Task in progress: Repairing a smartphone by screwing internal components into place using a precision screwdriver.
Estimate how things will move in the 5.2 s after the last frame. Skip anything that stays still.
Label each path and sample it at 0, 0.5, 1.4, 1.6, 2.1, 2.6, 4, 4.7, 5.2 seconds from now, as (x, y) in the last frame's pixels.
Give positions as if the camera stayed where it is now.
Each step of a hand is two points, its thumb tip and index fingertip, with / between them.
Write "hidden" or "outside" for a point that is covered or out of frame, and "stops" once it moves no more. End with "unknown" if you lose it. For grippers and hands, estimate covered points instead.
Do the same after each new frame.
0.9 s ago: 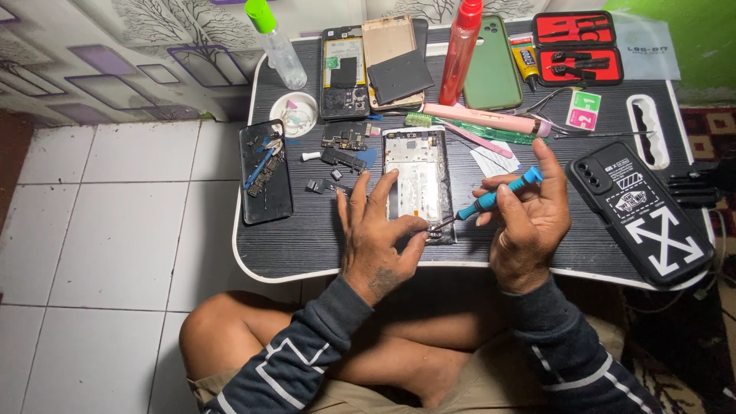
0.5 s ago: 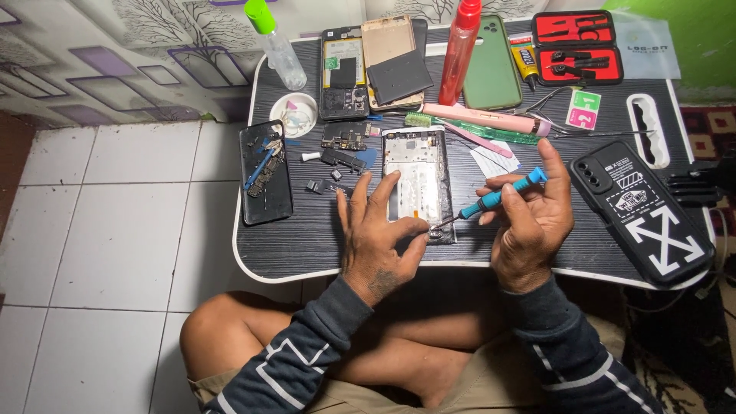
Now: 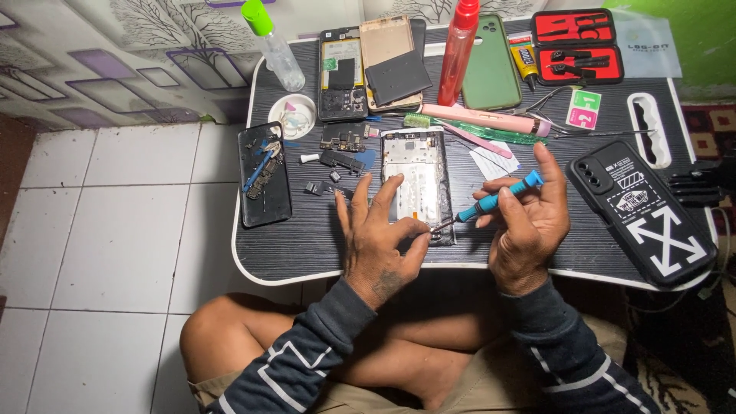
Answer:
blue precision screwdriver: (489, 204) (499, 199) (499, 199) (502, 199) (505, 197) stops
left hand: (427, 237)/(422, 236) (425, 237)/(423, 240) (431, 239)/(424, 240) (428, 238)/(425, 239) (427, 238)/(423, 234) (426, 240)/(422, 230) (425, 247)/(422, 234) (418, 237)/(418, 235) (396, 227)/(397, 207)

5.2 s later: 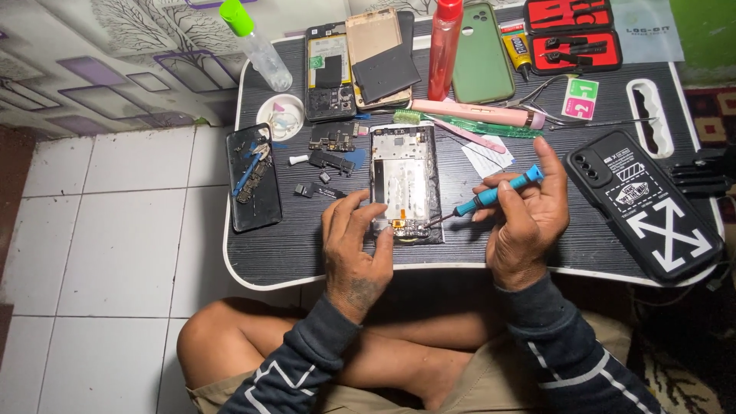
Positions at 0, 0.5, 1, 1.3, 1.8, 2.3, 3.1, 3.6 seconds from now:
blue precision screwdriver: (486, 198) (480, 173) (435, 191) (404, 185) stops
left hand: (386, 228)/(386, 208) (387, 225)/(389, 205) (408, 242)/(401, 223) (407, 241)/(401, 225) (405, 240)/(392, 213) (406, 240)/(388, 220) (399, 239)/(384, 221) (390, 234)/(380, 217)
right hand: (502, 183)/(543, 143) (515, 179)/(540, 157) (477, 199)/(469, 188) (473, 204)/(459, 195) (444, 228)/(439, 188) (445, 212)/(445, 158) (424, 203)/(429, 149) (416, 204)/(437, 140)

